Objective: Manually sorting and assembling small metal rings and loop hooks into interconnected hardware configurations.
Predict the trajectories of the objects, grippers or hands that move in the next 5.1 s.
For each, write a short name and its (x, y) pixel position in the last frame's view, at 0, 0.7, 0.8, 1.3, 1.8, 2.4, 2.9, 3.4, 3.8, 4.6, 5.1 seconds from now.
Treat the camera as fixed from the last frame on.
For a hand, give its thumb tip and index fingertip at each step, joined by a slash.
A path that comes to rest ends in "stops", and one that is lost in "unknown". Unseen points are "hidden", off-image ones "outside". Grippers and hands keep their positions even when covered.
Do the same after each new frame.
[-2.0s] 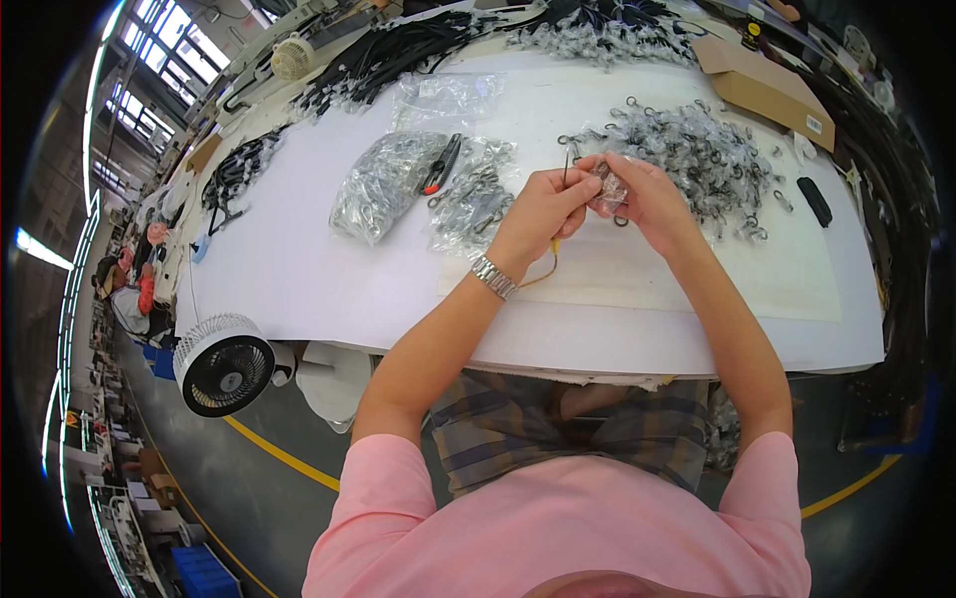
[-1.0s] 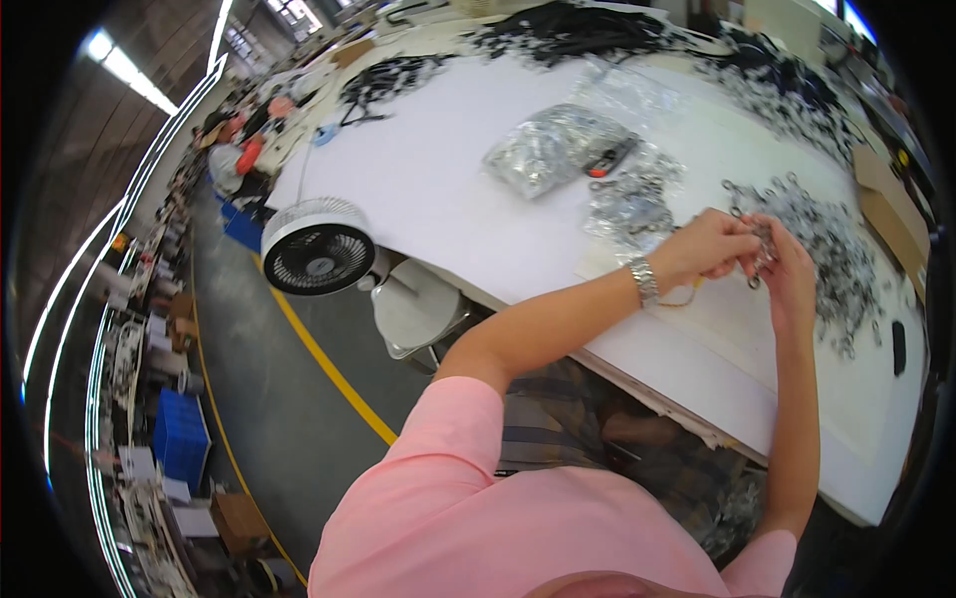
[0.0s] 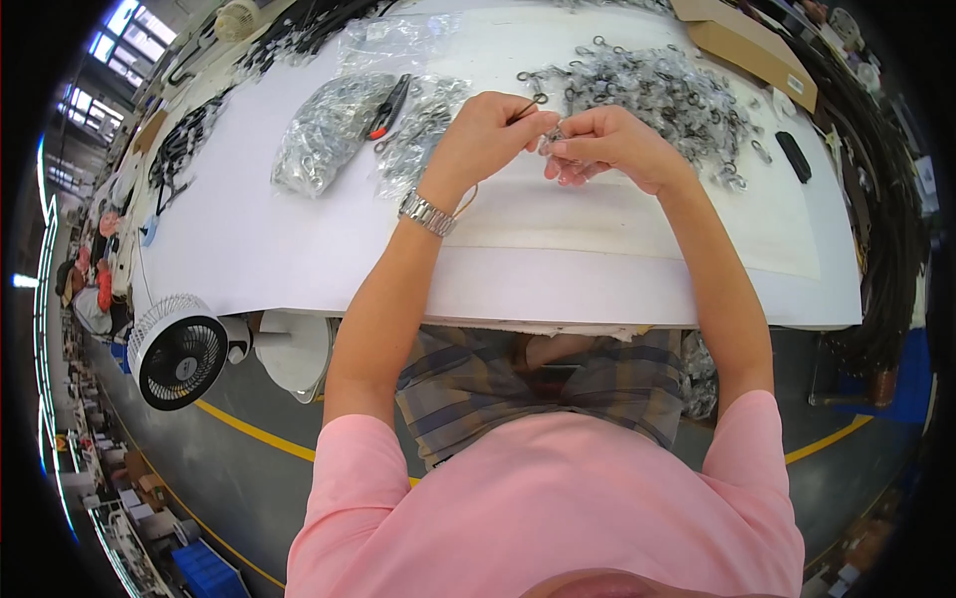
yellow-handled awl: (496, 138) (501, 124) (489, 119) (530, 147) (525, 144) (511, 130) (512, 132) (525, 141) (506, 128) stops
metal swivel hook: (553, 139) (559, 142) (572, 122) (576, 114) (574, 116) (567, 106) (564, 104) (575, 109) (562, 131) (557, 129) (559, 113)
small clear plastic bag: (565, 161) (551, 165) (566, 155) (580, 123) (572, 111) (586, 99) (571, 100) (559, 101) (562, 98) (536, 98) (548, 107)
left hand: (557, 123)/(533, 143) (553, 116)/(542, 126) (537, 92)/(535, 111) (571, 119)/(577, 125) (569, 120)/(574, 130) (554, 94)/(565, 99) (557, 101)/(555, 89) (569, 108)/(575, 103) (551, 98)/(556, 104) (561, 108)/(558, 112) (544, 109)/(566, 98)
right hand: (559, 138)/(557, 152) (549, 154)/(547, 175) (554, 138)/(548, 160) (581, 92)/(554, 108) (586, 96)/(564, 107) (609, 82)/(584, 95) (599, 87)/(572, 97) (580, 100)/(558, 112) (570, 108)/(553, 120) (570, 119)/(554, 137) (572, 118)/(559, 127)

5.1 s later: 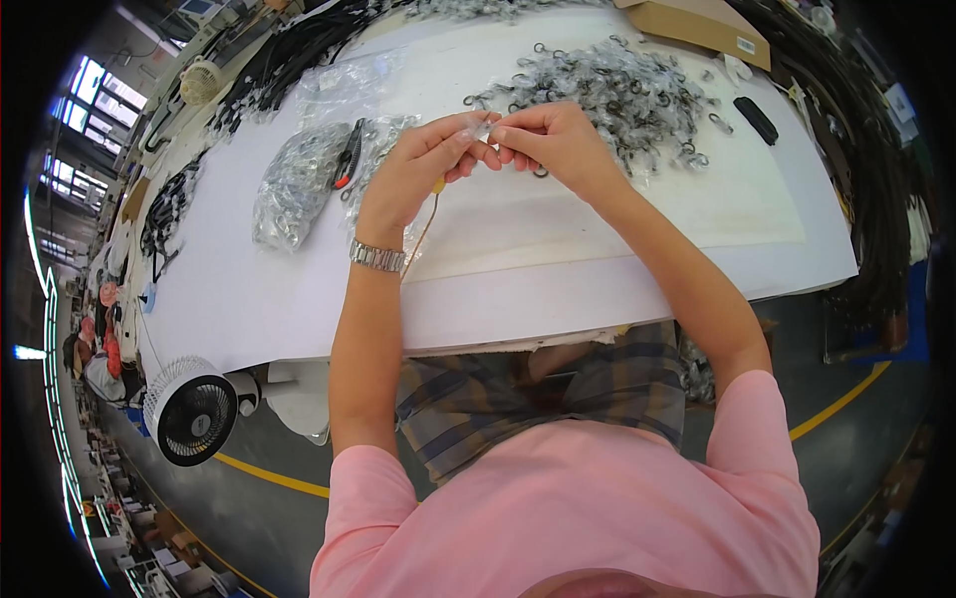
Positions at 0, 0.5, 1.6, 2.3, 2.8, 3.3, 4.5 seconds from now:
yellow-handled awl: (447, 161) (447, 169) (440, 173) (378, 207) (366, 193) (401, 190) (456, 183)
small clear plastic bag: (478, 130) (483, 143) (504, 117) hidden hidden hidden hidden
metal swivel hook: hidden hidden hidden hidden hidden (449, 172) (492, 133)
left hand: (472, 133)/(495, 116) (475, 133)/(495, 120) (467, 139)/(482, 133) (401, 191)/(390, 186) (390, 165)/(384, 159) (439, 153)/(439, 163) (489, 143)/(495, 154)
right hand: (502, 135)/(494, 146) (501, 138)/(497, 131) (513, 119)/(495, 129) (447, 224)/(437, 195) (456, 209)/(446, 180) (450, 174)/(449, 178) (500, 125)/(483, 130)

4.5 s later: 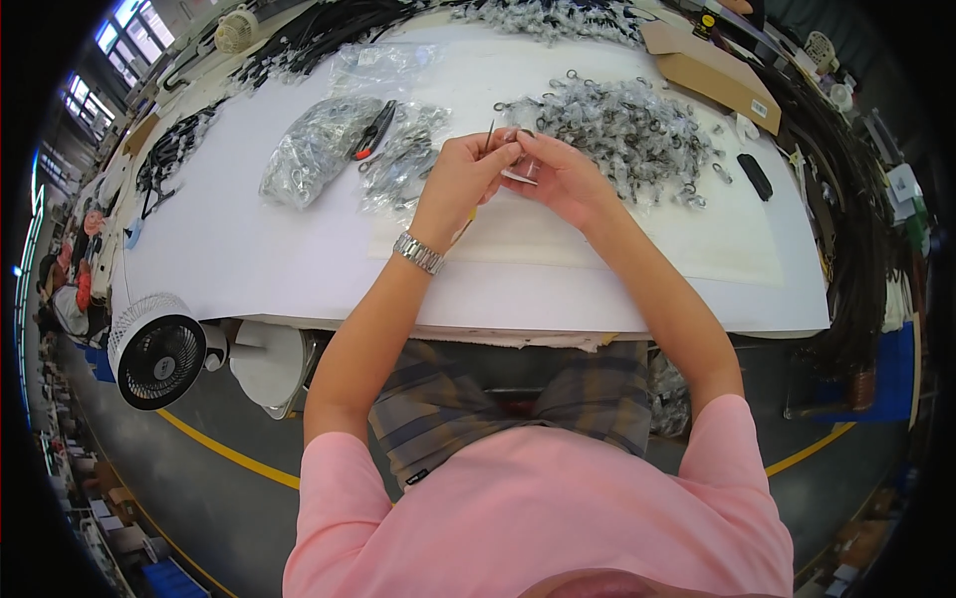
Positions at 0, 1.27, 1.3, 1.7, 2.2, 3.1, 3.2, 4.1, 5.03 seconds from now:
yellow-handled awl: (480, 175) (472, 195) (473, 195) (461, 180) (461, 179) (463, 172) (460, 173) (441, 168) (479, 185)
metal swivel hook: (521, 138) (520, 168) (523, 170) (499, 151) (506, 147) (512, 165) (511, 169) (503, 165) (511, 156)
small clear plastic bag: (521, 169) (522, 158) (525, 157) (529, 139) (524, 144) (510, 150) (509, 153) (482, 145) (507, 156)
left hand: (519, 145)/(521, 157) (510, 171)/(519, 174) (510, 171)/(519, 173) (498, 154)/(506, 157) (498, 150)/(504, 139) (493, 139)/(504, 147) (498, 146)/(504, 151) (467, 135)/(484, 134) (509, 161)/(518, 175)
right hand: (531, 132)/(514, 134) (535, 145)/(521, 149) (537, 142)/(522, 147) (550, 127)/(532, 135) (543, 129)/(527, 134) (521, 144)/(507, 133) (517, 150)/(500, 141) (513, 162)/(502, 179) (524, 159)/(530, 163)

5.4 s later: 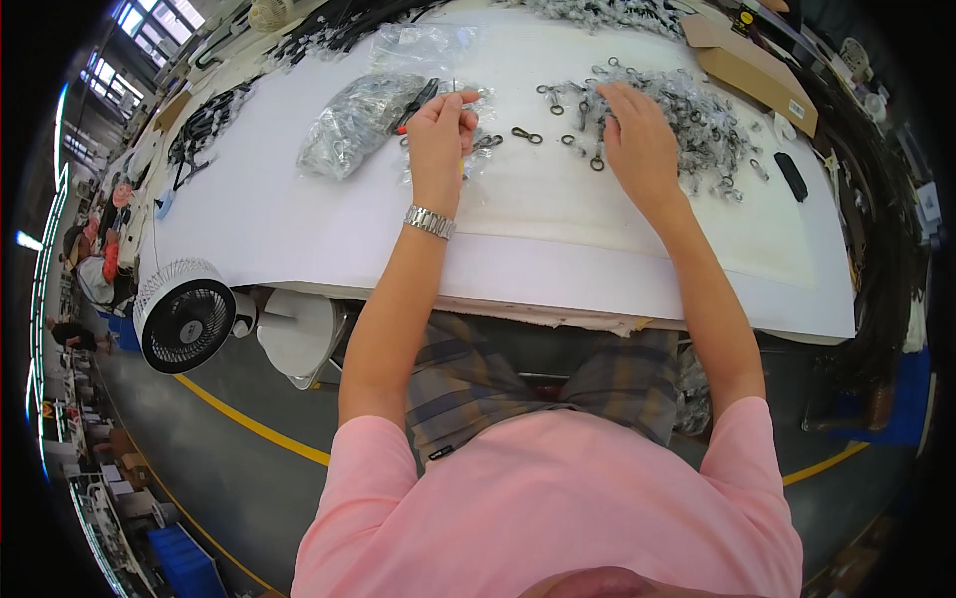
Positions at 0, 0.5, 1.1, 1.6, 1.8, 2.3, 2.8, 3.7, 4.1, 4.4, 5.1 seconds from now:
yellow-handled awl: (456, 132) (442, 128) (462, 132) (503, 132) (501, 137) (528, 130) (538, 142) (549, 145) (557, 150) (542, 157) (530, 149)
metal swivel hook: hidden (491, 142) (502, 127) (552, 129) (568, 126) (591, 117) (608, 119) (601, 110) (595, 118) (578, 122) (556, 111)
small clear plastic bag: hidden hidden hidden hidden hidden hidden hidden hidden hidden (589, 130) (581, 98)
left hand: (467, 96)/(485, 97) (438, 93)/(458, 92) (478, 91)/(483, 98) (533, 119)/(529, 122) (535, 120)/(534, 124) (562, 117)/(556, 121) (576, 127)/(570, 132) (586, 136)/(580, 136) (592, 136)/(587, 138) (580, 136)/(576, 140) (563, 128)/(574, 138)
right hand: (620, 105)/(614, 80) (506, 140)/(505, 133) (521, 114)/(515, 126) (561, 120)/(560, 124) (579, 115)/(576, 118) (602, 105)/(598, 106) (612, 101)/(606, 107) (616, 88)/(612, 101) (607, 101)/(602, 99) (588, 104)/(586, 112) (597, 85)/(587, 87)

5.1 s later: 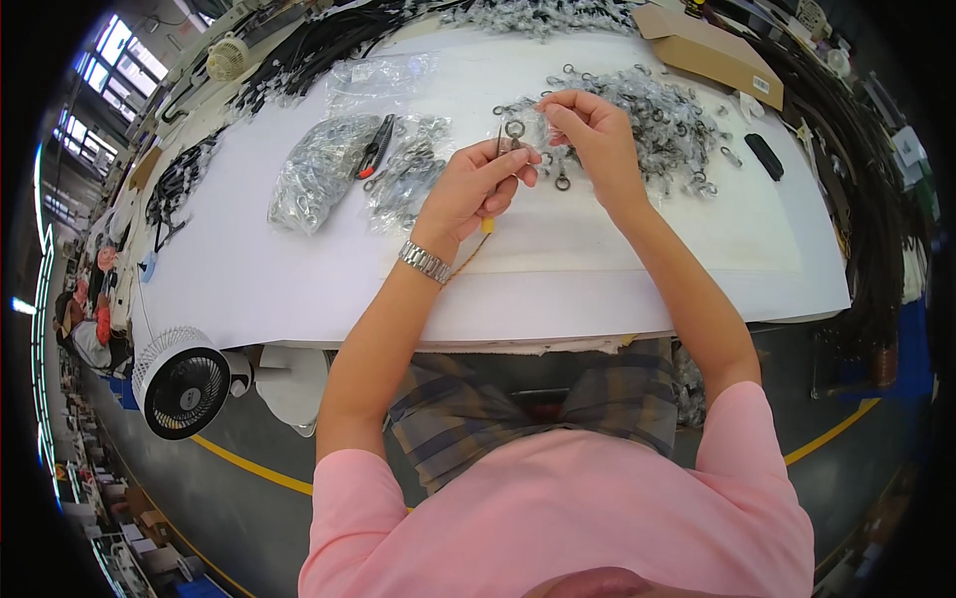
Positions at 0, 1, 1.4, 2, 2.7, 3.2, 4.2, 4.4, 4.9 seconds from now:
yellow-handled awl: (493, 181) (492, 178) (481, 173) (473, 170) (476, 170) (476, 167) (467, 170) (472, 172) (475, 174)
metal swivel hook: (514, 138) (522, 138) (509, 140) (515, 141) (526, 138) (526, 136) (518, 160) (521, 166) (528, 170)
small clear plastic bag: (538, 120) (517, 134) (540, 131) (532, 135) (532, 134) (528, 132) (509, 128) (501, 131) (501, 153)
left hand: (524, 154)/(537, 162) (524, 147)/(532, 156) (510, 142)/(520, 150) (508, 139)/(511, 130) (515, 143)/(517, 128) (512, 142)/(514, 127) (488, 130)/(503, 138) (503, 145)/(507, 151) (511, 148)/(515, 146)
right hand: (553, 104)/(543, 107) (546, 127)/(523, 133) (566, 113)/(542, 122) (555, 117)/(531, 128) (556, 121)/(534, 130) (551, 121)/(524, 130) (523, 138)/(505, 128) (518, 145)/(497, 143) (528, 152)/(517, 169)

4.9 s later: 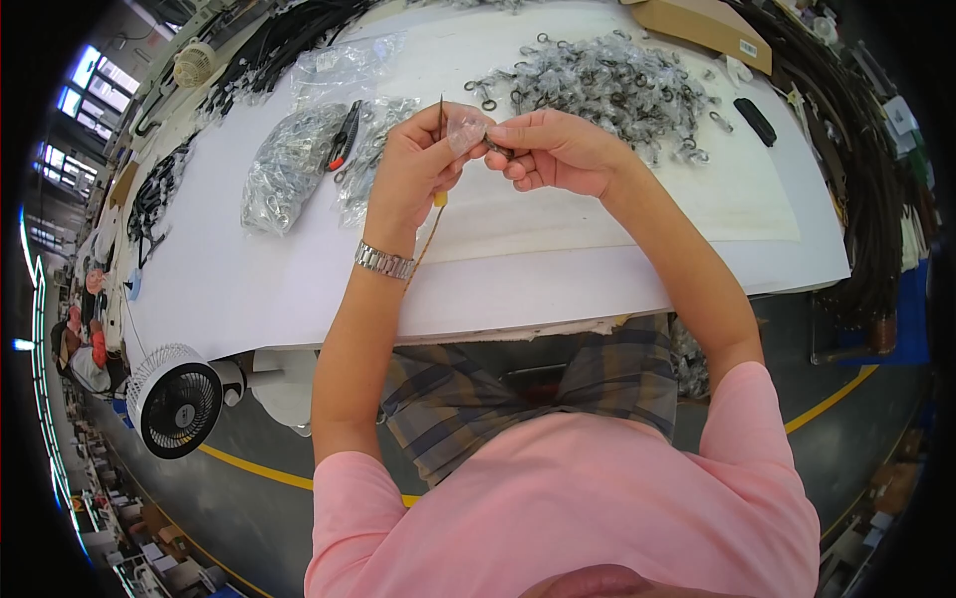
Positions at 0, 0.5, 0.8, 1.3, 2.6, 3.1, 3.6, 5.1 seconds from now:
yellow-handled awl: (441, 155) (439, 155) (451, 167) (446, 159) (400, 171) (408, 223) (413, 170) (422, 179)
metal swivel hook: (497, 145) (494, 127) (491, 133) (483, 118) hidden hidden hidden hidden
metal swivel hook: hidden hidden hidden hidden (462, 164) (477, 188) (467, 191) (467, 191)
left hand: (477, 124)/(482, 121) (443, 116)/(463, 115) (481, 137)/(503, 126) (467, 127)/(483, 116) (435, 160)/(432, 158) (422, 212)/(421, 206) (436, 147)/(434, 144) (447, 136)/(454, 139)
right hand: (496, 126)/(486, 145) (498, 117)/(491, 134) (498, 130)/(493, 143) (505, 108)/(494, 125) (458, 165)/(448, 142) (473, 191)/(465, 177) (454, 172)/(444, 139) (471, 138)/(470, 143)

